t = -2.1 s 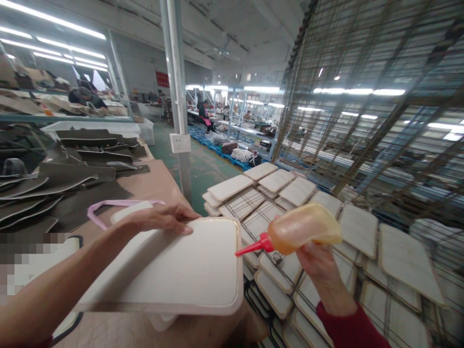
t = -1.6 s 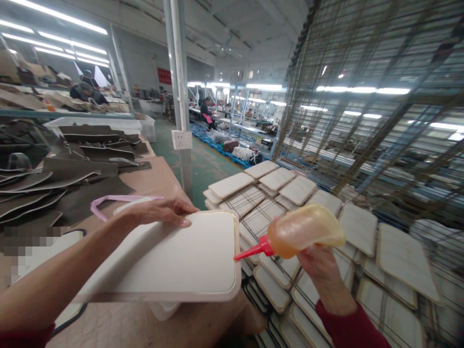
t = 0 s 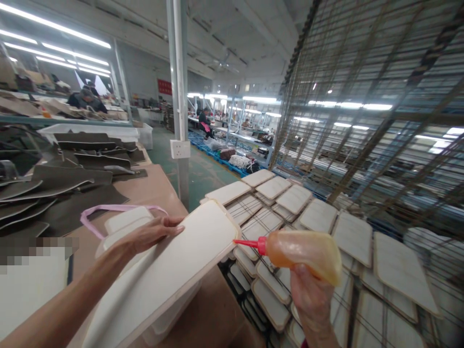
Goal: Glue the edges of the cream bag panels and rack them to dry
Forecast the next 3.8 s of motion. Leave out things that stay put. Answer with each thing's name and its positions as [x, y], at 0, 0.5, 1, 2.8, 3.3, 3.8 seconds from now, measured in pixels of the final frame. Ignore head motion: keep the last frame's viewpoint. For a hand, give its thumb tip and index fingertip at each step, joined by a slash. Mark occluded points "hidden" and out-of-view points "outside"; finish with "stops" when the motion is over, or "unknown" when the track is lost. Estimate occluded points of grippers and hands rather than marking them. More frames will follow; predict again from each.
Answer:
glue squeeze bottle with red nozzle: [299, 252] [295, 246] [290, 247] [277, 258] [274, 263] [267, 269]
cream rounded bag panel: [165, 276] [179, 273] [181, 278] [191, 264] [194, 252] [194, 242]
left hand: [188, 231]/[199, 228] [194, 232]/[203, 229] [195, 236]/[202, 230] [201, 213]/[200, 214] [204, 206]/[200, 209] [203, 200]/[197, 204]
right hand: [293, 259]/[304, 250] [290, 252]/[302, 242] [286, 254]/[294, 242] [273, 265]/[275, 251] [268, 275]/[273, 254] [264, 281]/[273, 257]

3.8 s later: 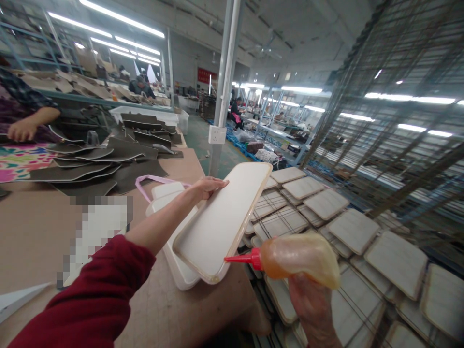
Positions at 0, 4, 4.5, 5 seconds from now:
glue squeeze bottle with red nozzle: [294, 258] [250, 238] [294, 242] hidden
cream rounded bag panel: [223, 219] [219, 233] [284, 257] [343, 279]
left hand: [236, 184]/[229, 187] [224, 207]/[230, 194] unknown
right hand: [290, 268]/[302, 249] [254, 235]/[266, 216] [297, 254]/[303, 237] unknown

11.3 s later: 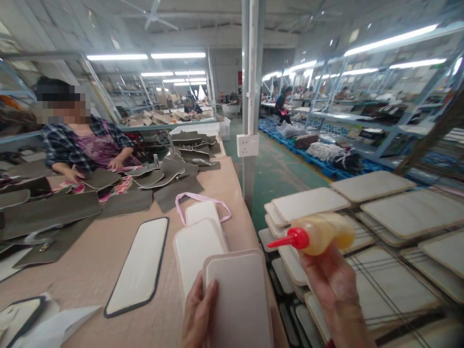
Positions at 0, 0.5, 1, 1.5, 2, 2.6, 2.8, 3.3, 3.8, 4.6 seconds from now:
glue squeeze bottle with red nozzle: [319, 234] [364, 259] outside hidden hidden hidden hidden hidden hidden hidden
cream rounded bag panel: [238, 314] outside outside outside outside outside outside outside outside [198, 347]
left hand: [218, 273]/[218, 266] [237, 323]/[254, 313] outside outside outside outside outside [214, 316]/[234, 299] [214, 271]/[235, 252] [223, 264]/[237, 241]
right hand: [332, 231]/[322, 221] [385, 284]/[374, 224] unknown

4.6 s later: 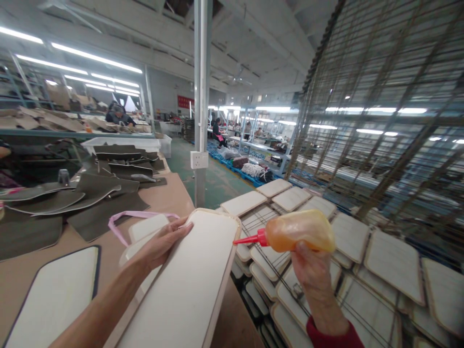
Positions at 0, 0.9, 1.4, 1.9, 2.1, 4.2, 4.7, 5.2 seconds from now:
glue squeeze bottle with red nozzle: [296, 232] [286, 235] [283, 243] [281, 249] [280, 252] [289, 272] [266, 279] [238, 285]
cream rounded bag panel: [185, 290] [181, 293] [181, 295] [180, 288] [181, 284] hidden hidden [182, 235]
left hand: [198, 228]/[203, 220] [199, 217]/[203, 214] [198, 211]/[201, 210] [195, 205]/[198, 204] [193, 203]/[196, 202] unknown
right hand: [295, 239]/[300, 230] [288, 243]/[291, 233] [285, 251]/[282, 239] [284, 259]/[280, 258] [284, 262]/[279, 254] [284, 280]/[296, 270] [262, 289]/[271, 274] [254, 281]/[242, 279]

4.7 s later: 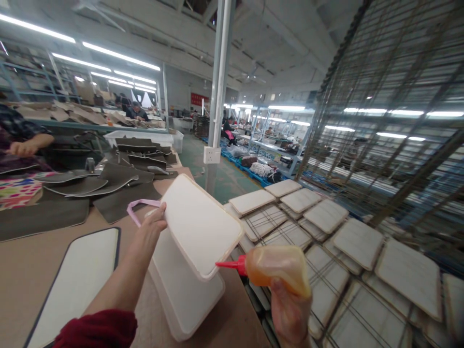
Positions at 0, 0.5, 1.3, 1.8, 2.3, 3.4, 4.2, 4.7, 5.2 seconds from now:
glue squeeze bottle with red nozzle: [274, 268] [246, 272] [229, 273] [288, 252] [300, 231] [302, 253] [302, 261] [303, 262] [302, 257]
cream rounded bag panel: hidden [193, 224] [196, 257] [184, 269] [165, 288] [151, 283] [154, 280] [155, 278] [170, 278]
right hand: [270, 277]/[280, 265] [261, 271]/[250, 267] [239, 279]/[233, 274] [297, 258]/[292, 252] [302, 241]/[307, 225] [304, 268]/[297, 244] [306, 275]/[298, 252] [300, 270]/[317, 258] [298, 263]/[307, 253]

